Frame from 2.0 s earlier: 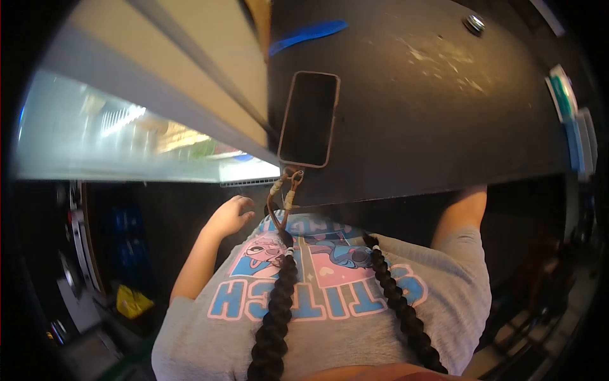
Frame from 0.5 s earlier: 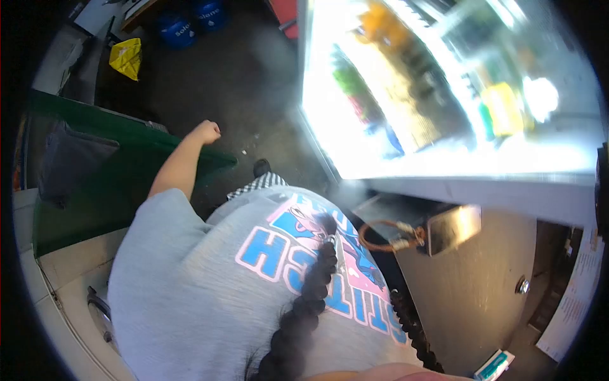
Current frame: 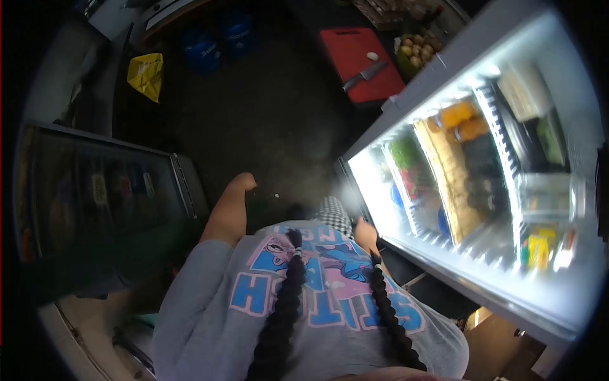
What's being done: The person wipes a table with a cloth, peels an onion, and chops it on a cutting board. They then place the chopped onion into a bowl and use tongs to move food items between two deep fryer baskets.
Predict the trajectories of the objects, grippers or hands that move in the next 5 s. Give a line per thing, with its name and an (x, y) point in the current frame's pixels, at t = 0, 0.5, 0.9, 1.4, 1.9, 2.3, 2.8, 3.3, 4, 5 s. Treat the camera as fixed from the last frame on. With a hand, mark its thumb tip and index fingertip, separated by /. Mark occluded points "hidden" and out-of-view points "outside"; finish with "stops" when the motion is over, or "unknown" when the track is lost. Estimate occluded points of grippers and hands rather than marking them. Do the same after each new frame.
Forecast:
small black bowl: hidden (254, 102) (293, 44) (331, 14) (343, 0) stops
steel kitchen knife: (364, 75) (364, 75) (364, 75) (376, 67) (371, 72) (362, 66) (363, 52) (361, 54) (363, 48) (356, 51)
left hand: (256, 184)/(251, 182) (248, 105)/(245, 109) (281, 36)/(278, 42) (325, 1)/(321, 9) (375, 33)/(381, 35) (365, 37)/(370, 39) (367, 35)/(372, 37) (364, 38)/(370, 40) (365, 36)/(370, 37) (361, 39)/(366, 38)
right hand: (357, 222)/(359, 220) (260, 109)/(261, 104) (322, 39)/(324, 41) (360, 62)/(372, 68) (363, 67)/(369, 75) (354, 67)/(361, 69) (357, 54)/(364, 56) (364, 50)/(353, 64) (363, 41)/(356, 57) (358, 46)/(347, 58)

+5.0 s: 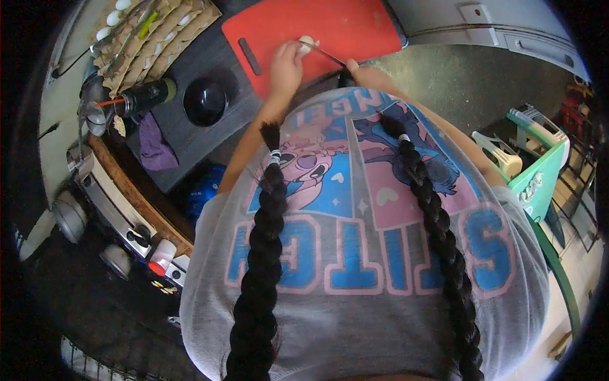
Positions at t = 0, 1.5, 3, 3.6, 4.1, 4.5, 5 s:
steel kitchen knife: (329, 56) (323, 59) (309, 38) (311, 44) (307, 43) (299, 40) (302, 40)
right hand: (349, 60)/(354, 71) (348, 72)/(348, 69) (330, 50)/(332, 50) (337, 59)/(337, 55) (332, 56)/(332, 53) (325, 53)/(324, 47) (329, 57)/(327, 49)

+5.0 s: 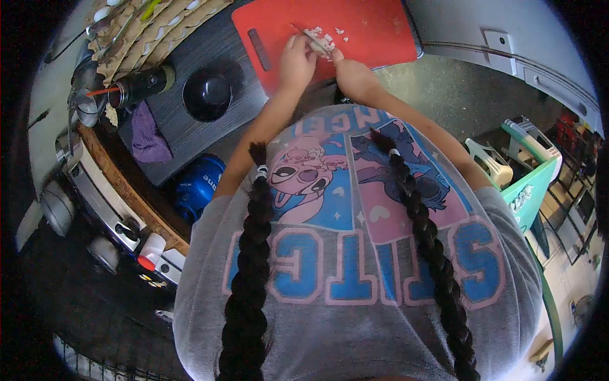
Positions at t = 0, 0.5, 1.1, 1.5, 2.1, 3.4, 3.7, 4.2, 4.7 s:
steel kitchen knife: (316, 43) (327, 45) (320, 38) (317, 38) (312, 37) (306, 35) (325, 41) (337, 40) (342, 37)
peeled white onion: (319, 43) (321, 41) (321, 37) (320, 37) (318, 36) (317, 31) (325, 42) stops
left hand: (316, 48)/(308, 38) (321, 48)/(316, 37) (310, 45)/(314, 39) (312, 45)/(312, 41) (311, 42)/(309, 40) (307, 40)/(307, 39) (322, 62)/(321, 51) (297, 42)/(293, 35) (303, 41)/(305, 33)
right hand: (342, 64)/(341, 56) (350, 61)/(349, 58) (343, 53)/(342, 50) (339, 51)/(339, 50) (332, 51)/(331, 49) (329, 51)/(328, 47) (337, 50)/(338, 41) (367, 53)/(365, 49) (372, 45)/(371, 37)

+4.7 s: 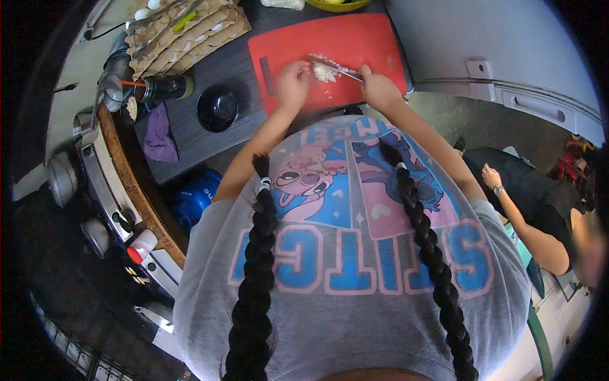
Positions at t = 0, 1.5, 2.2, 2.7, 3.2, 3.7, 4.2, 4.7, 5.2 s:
steel kitchen knife: (340, 70) (356, 102) (373, 71) (365, 80) (342, 92) (269, 100) (262, 119) (252, 119) (251, 112)
peeled white onion: (324, 70) (320, 76) (325, 72) (323, 74) (329, 72) (240, 94) (236, 105) (232, 114) (230, 122)
left hand: (305, 71)/(308, 63) (335, 97)/(342, 76) (309, 69)/(308, 53) (323, 88)/(309, 55) (331, 83)/(324, 59) (258, 97)/(231, 85) (239, 125)/(230, 111) (227, 121)/(218, 108) (220, 119)/(215, 110)
right hand: (366, 78)/(366, 71) (377, 113)/(371, 109) (388, 89)/(387, 82) (378, 98)/(377, 84) (352, 102)/(351, 86) (289, 103)/(274, 86) (253, 117)/(250, 108) (271, 118)/(259, 107) (290, 117)/(267, 115)

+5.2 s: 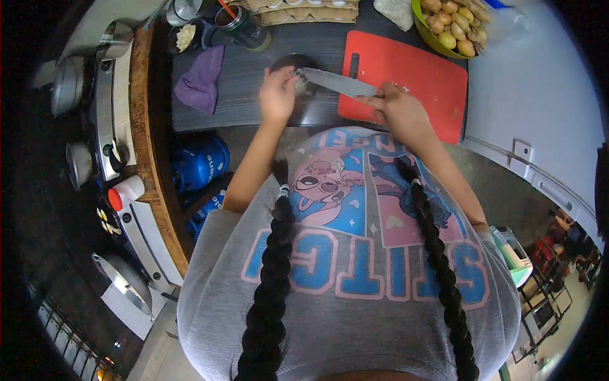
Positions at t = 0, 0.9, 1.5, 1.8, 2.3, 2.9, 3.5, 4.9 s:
steel kitchen knife: (344, 86) (432, 100) (420, 105) (424, 112) (399, 112) (327, 86) (413, 96) (417, 93)
peeled white onion: (301, 86) (299, 67) (298, 74) stops
left hand: (292, 78)/(291, 67) (295, 67)/(288, 46) (325, 61)/(324, 53) (360, 67)/(361, 58) (392, 96)/(395, 83) (295, 78)/(294, 75) (303, 91)/(316, 70) (367, 123)/(375, 101)
right hand: (381, 109)/(361, 96) (441, 125)/(443, 110) (434, 129)/(434, 116) (431, 135)/(434, 121) (410, 130)/(412, 116) (356, 100)/(342, 81) (424, 121)/(429, 105) (548, 165)/(570, 184)

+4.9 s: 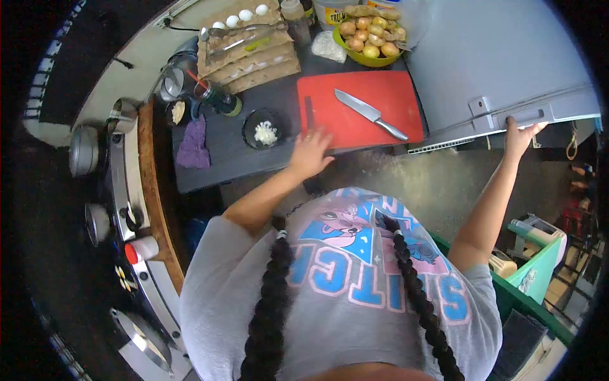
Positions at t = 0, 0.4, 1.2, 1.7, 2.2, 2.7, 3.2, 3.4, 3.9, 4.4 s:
green chili pepper: (257, 44) (257, 44) hidden hidden (322, 88) (342, 98) (371, 113) (369, 133) (293, 275) (292, 312)
left hand: (329, 153)/(329, 132) (342, 141)/(336, 130) (271, 37)/(272, 30) (312, 78)/(309, 73) (325, 101)/(323, 101) (326, 124)/(328, 107) (368, 124)/(343, 79) (368, 132)/(348, 81) (288, 281)/(264, 251) (293, 315)/(266, 312)
right hand: (510, 112)/(544, 115) (510, 112)/(541, 117) (395, 111)/(391, 90) (392, 1)/outside outside outside (355, 46)/(345, 41) (350, 112)/(341, 119) (273, 268)/(281, 270) (284, 322)/(286, 311)

